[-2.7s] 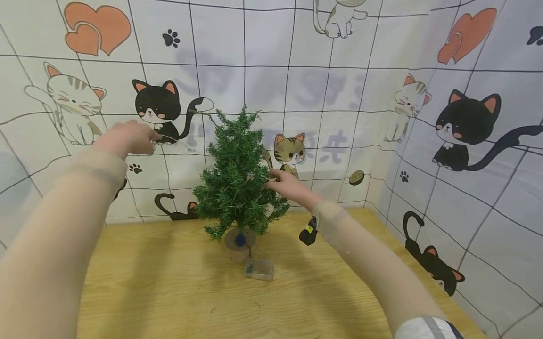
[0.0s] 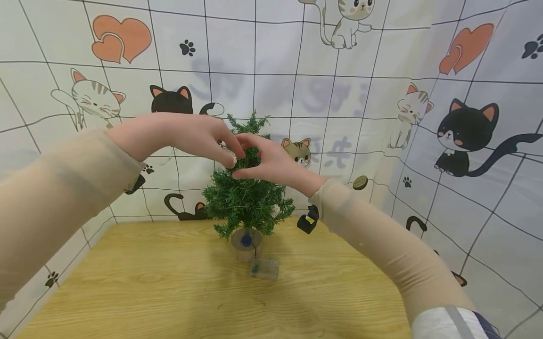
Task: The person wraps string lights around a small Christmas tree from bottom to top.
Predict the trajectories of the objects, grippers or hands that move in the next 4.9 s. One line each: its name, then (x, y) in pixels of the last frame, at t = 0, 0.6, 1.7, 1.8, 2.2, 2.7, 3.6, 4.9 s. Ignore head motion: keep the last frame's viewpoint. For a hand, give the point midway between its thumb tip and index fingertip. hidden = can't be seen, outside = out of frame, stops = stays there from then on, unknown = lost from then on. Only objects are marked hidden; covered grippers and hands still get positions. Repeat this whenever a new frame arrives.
string lights with white woven balls: (238, 162) (243, 159) (244, 155) (244, 155) (246, 152) (259, 152) (261, 152) (259, 156)
left hand: (241, 161) (248, 158) (214, 121) (212, 119) (232, 102) (276, 96) (286, 95) (251, 103)
right hand: (235, 156) (250, 159) (264, 156) (264, 157) (258, 157) (267, 155) (266, 155) (264, 159)

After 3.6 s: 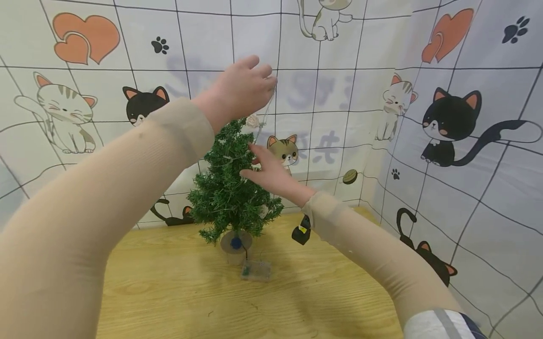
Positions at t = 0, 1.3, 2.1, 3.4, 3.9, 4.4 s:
string lights with white woven balls: (242, 153) (240, 156) (236, 158) (232, 162) stops
left hand: (264, 91) (229, 101) (211, 106) (210, 143) (213, 150) (224, 158)
right hand: (248, 155) (246, 159) (243, 162) (243, 163) (238, 164) (237, 165)

